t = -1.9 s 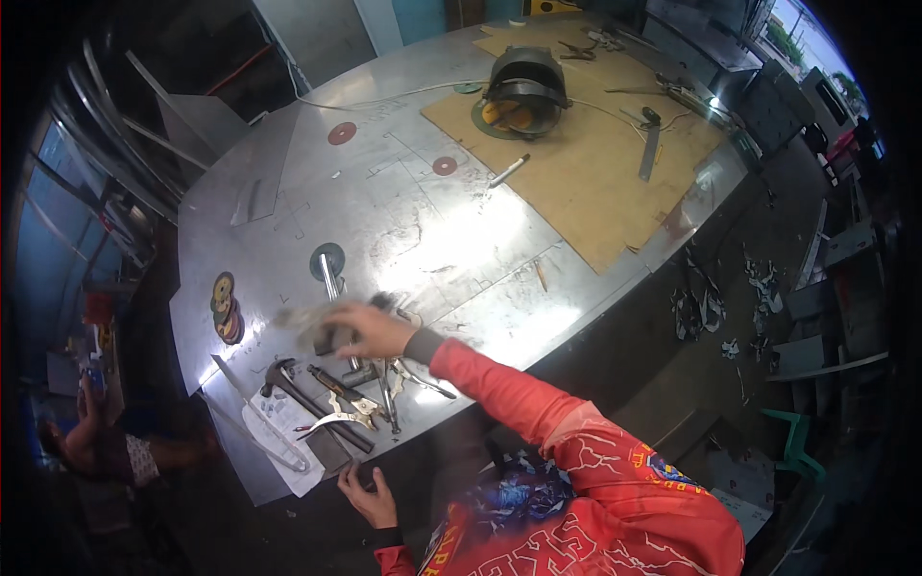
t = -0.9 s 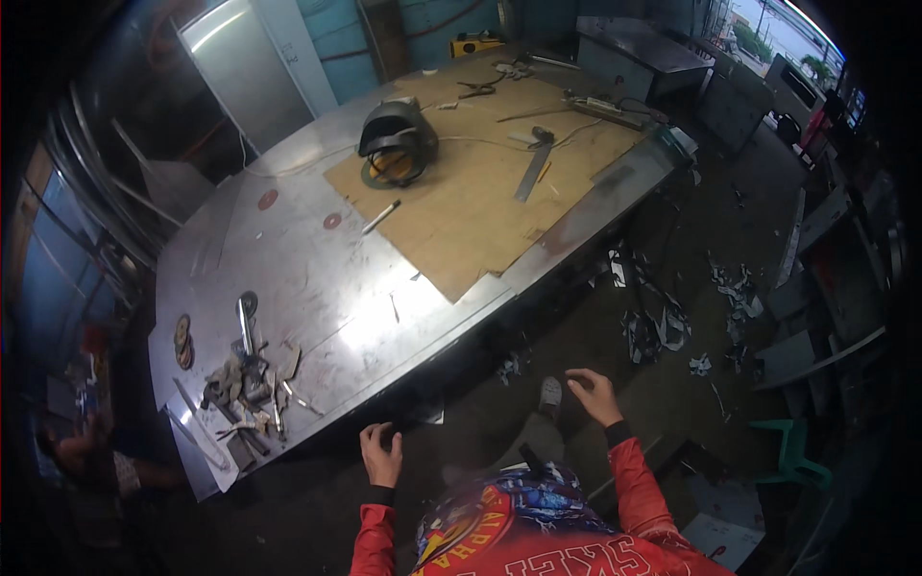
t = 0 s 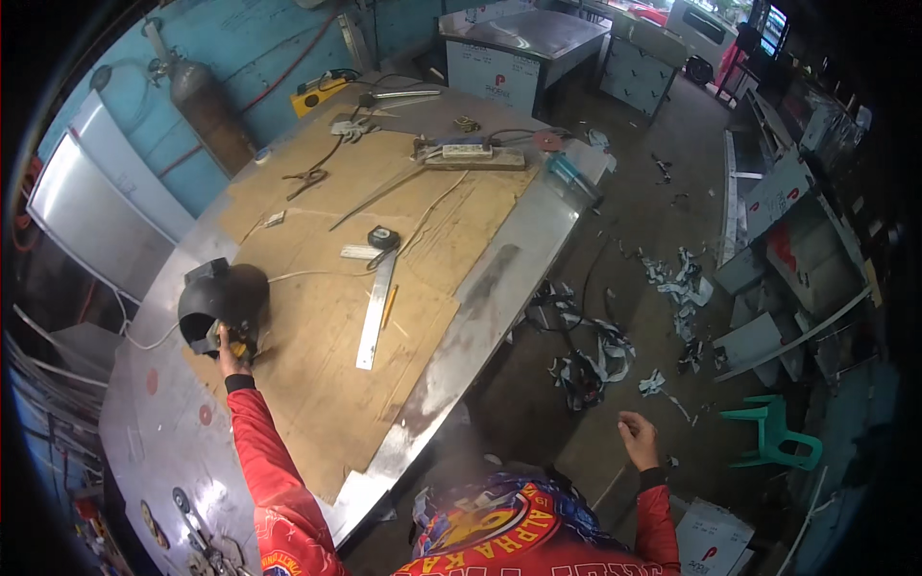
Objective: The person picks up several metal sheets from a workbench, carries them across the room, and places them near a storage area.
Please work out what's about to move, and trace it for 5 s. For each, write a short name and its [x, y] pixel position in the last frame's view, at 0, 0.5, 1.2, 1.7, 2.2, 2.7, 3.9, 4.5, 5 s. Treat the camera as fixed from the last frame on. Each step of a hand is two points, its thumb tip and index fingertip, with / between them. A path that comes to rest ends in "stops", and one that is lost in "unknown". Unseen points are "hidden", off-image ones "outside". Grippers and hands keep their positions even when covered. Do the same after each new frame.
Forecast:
black welding helmet: [223, 304] [234, 298] outside outside [180, 563] [191, 551] stops
long thin metal strip: [392, 187] [392, 187] [391, 194] [384, 139] [526, 216] [473, 355] [322, 487] outside hidden
left hand: [221, 329]/[228, 327] [222, 327]/[232, 329] outside outside outside [215, 549]/[215, 550] [292, 528]/[299, 458] outside outside
right hand: [623, 426]/[624, 415] [558, 263]/[554, 249] [408, 182]/[399, 179] [433, 140]/[427, 135] [568, 252]/[570, 245] [537, 372]/[540, 359] [310, 491]/[332, 485] outside [224, 441]/[213, 420]

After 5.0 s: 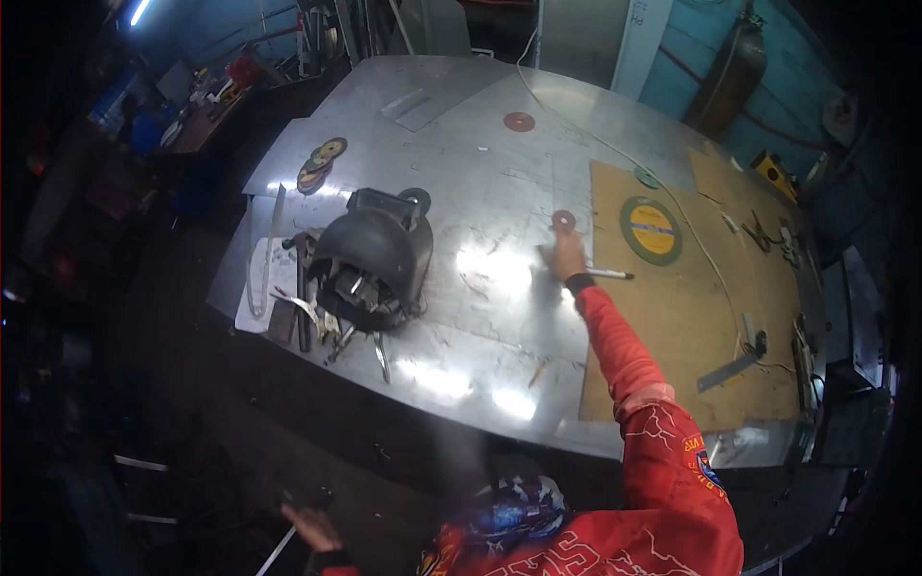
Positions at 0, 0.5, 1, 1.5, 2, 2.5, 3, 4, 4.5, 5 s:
long thin metal strip: hidden hidden hidden hidden hidden hidden hidden [303, 477] [630, 508] [745, 557]
small red sanding disc: [563, 220] [554, 188] hidden hidden hidden hidden hidden hidden hidden hidden
larger red sanding disc: [519, 121] [519, 121] [519, 131] [663, 237] [677, 249] [519, 159] [392, 161] [392, 161] [392, 161] hidden
large green and yellow cutting disc: [651, 230] [651, 230] [651, 230] [651, 230] [656, 241] [488, 153] [390, 167] stops
small green disc: [648, 177] [648, 177] [648, 177] [648, 177] [648, 177] [648, 177] [682, 166] [459, 237] stops
left hand: [279, 509]/[306, 518] [306, 561]/[332, 567] [309, 561]/[330, 571] [307, 475]/[319, 489] [316, 492]/[333, 497] [317, 527]/[335, 530] [361, 559]/[378, 567] [287, 472]/[308, 472] [571, 547]/[580, 519] [733, 545]/[718, 545]
right hand: [539, 248]/[555, 226] [548, 199]/[553, 189] [522, 145]/[530, 129] [658, 243]/[668, 240] [663, 253]/[678, 248] [514, 149]/[514, 146] [691, 170]/[696, 158] [647, 397]/[644, 394] [678, 526]/[638, 493] [768, 562]/[758, 559]

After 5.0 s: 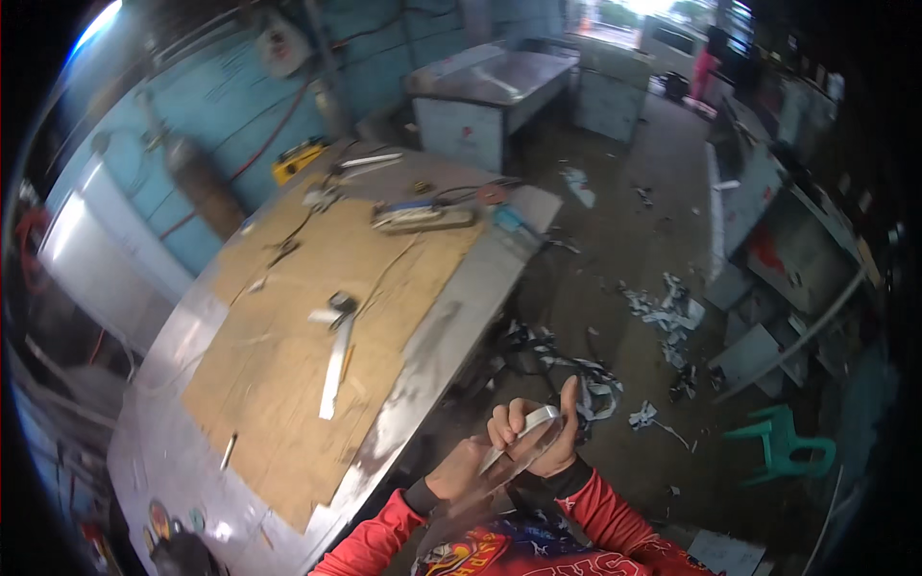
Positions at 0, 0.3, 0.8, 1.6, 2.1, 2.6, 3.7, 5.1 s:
long thin metal strip: [533, 425] [607, 389] [699, 385] hidden hidden hidden hidden hidden
left hand: [490, 449]/[506, 449] [552, 404]/[543, 410] [686, 385]/[675, 391] [690, 369]/[681, 374] [690, 352]/[685, 355] [692, 402]/[687, 399] [644, 552]/[643, 552] [390, 367]/[388, 368]
right hand: [575, 376]/[519, 428] [652, 354]/[613, 390] [715, 424]/[720, 411] unknown

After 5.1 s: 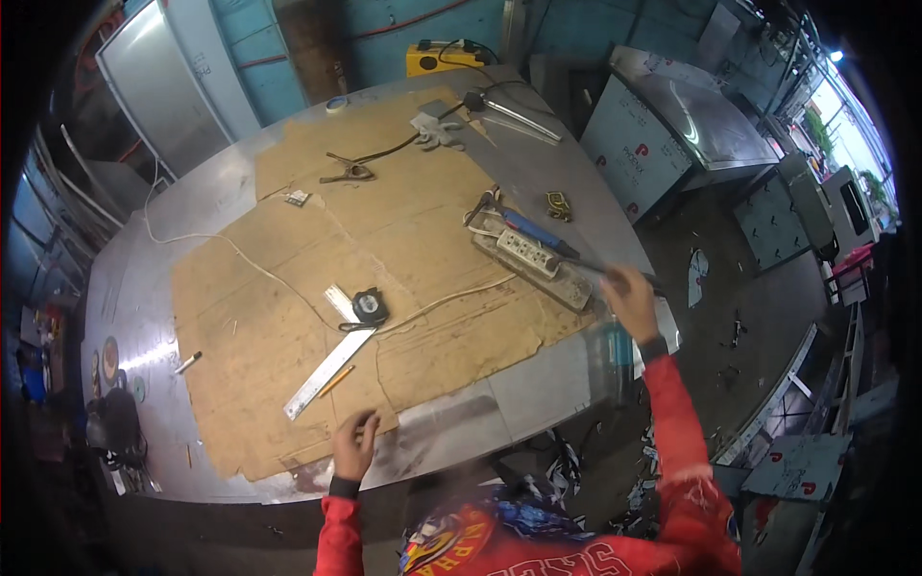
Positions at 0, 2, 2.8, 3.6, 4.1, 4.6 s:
steel try square: [327, 370] [327, 370] [315, 384] [357, 290] [579, 178] [559, 123]
yellow pencil: [336, 380] [336, 380] [336, 380] [336, 380] [336, 380] [379, 417]
left hand: [373, 420]/[372, 414] [445, 560]/[448, 560] outside [336, 472]/[322, 460] [336, 428]/[329, 429] [393, 446]/[382, 440]
right hand: [604, 284]/[610, 267] [621, 213]/[611, 195] [345, 347]/[319, 345] [342, 253]/[333, 253] [551, 167]/[550, 180] [545, 136]/[544, 146]

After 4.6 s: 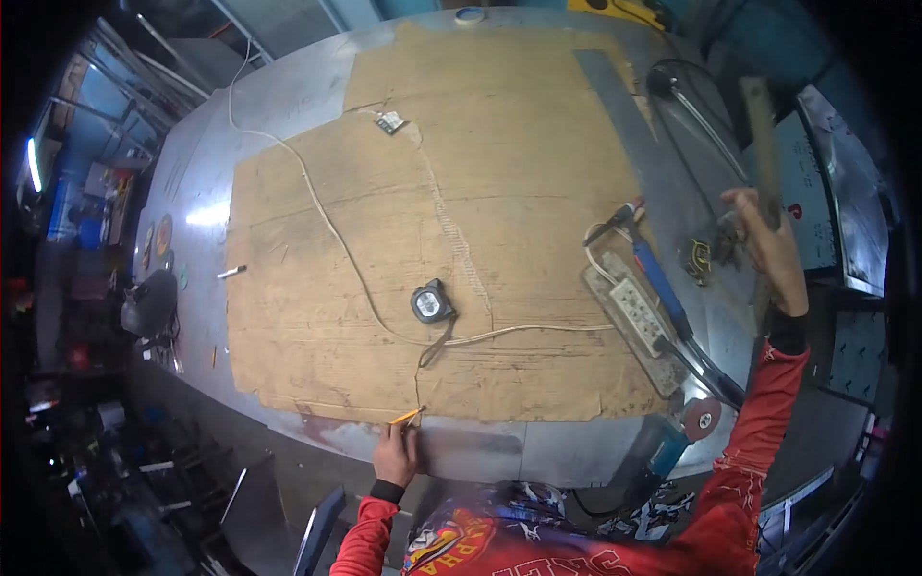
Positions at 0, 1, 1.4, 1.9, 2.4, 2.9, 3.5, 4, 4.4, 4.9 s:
steel try square: [765, 194] [769, 353] [749, 438] [312, 339] [213, 293] [189, 303] stops
black tape measure: [429, 302] [429, 302] [421, 318] [259, 495] [199, 471] [174, 363] [177, 339] [175, 340] [175, 340] hidden
yellow pencil: [406, 416] [408, 336] [425, 295] [251, 497] [188, 472] [170, 361] [178, 355] [178, 355] [178, 355] hidden
yellow and black tape measure: [699, 261] [780, 313] [685, 501] [282, 407] [193, 292] [184, 277] [184, 277] [184, 277] [184, 277] hidden
white marker with black cap: [230, 272] [230, 272] [230, 272] [230, 272] [230, 272] [230, 272] [235, 274] [188, 297] [184, 315] hidden
left hand: [412, 432]/[404, 421] [413, 355]/[391, 339] [446, 322]/[420, 311] [274, 490]/[286, 489] [207, 470]/[223, 471] [196, 371]/[188, 369] [199, 364]/[190, 347] [191, 353]/[187, 348] [198, 385]/[194, 376] [253, 436]/[252, 435]
right hand: [740, 197]/[730, 200] [765, 328]/[786, 284] [676, 504]/[729, 456] [283, 415]/[307, 390] [197, 290]/[202, 291] [210, 324]/[207, 311] [250, 272]/[246, 257] [183, 303]/[191, 288] [268, 435]/[278, 432] [313, 494]/[319, 496]

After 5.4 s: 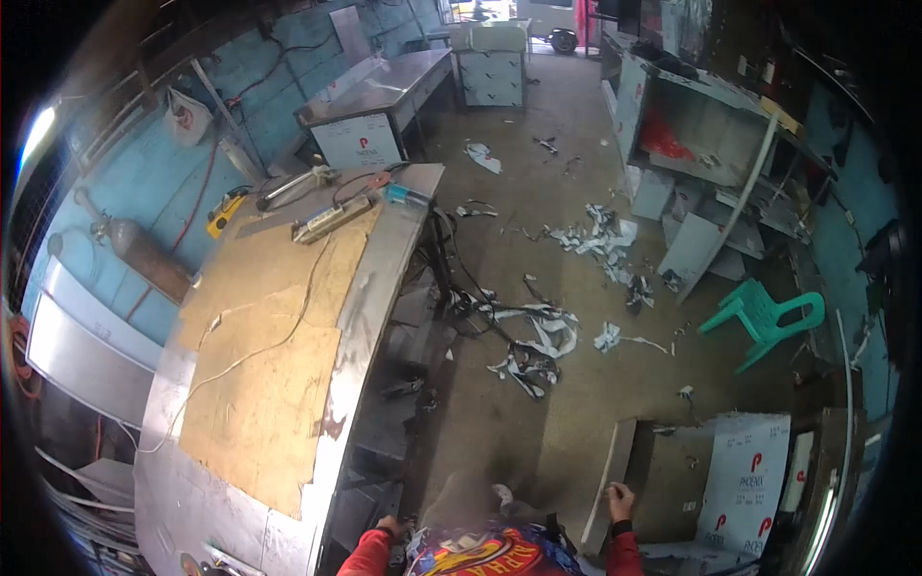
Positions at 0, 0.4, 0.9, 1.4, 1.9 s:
left hand: [412, 527]/[400, 524] [448, 452]/[443, 453] [405, 225]/[393, 230] [416, 221]/[390, 229] [433, 221]/[411, 232]
right hand: [611, 487]/[611, 484] [599, 335]/[597, 333] [624, 372]/[625, 375] [596, 203]/[597, 205] [438, 156]/[435, 158]

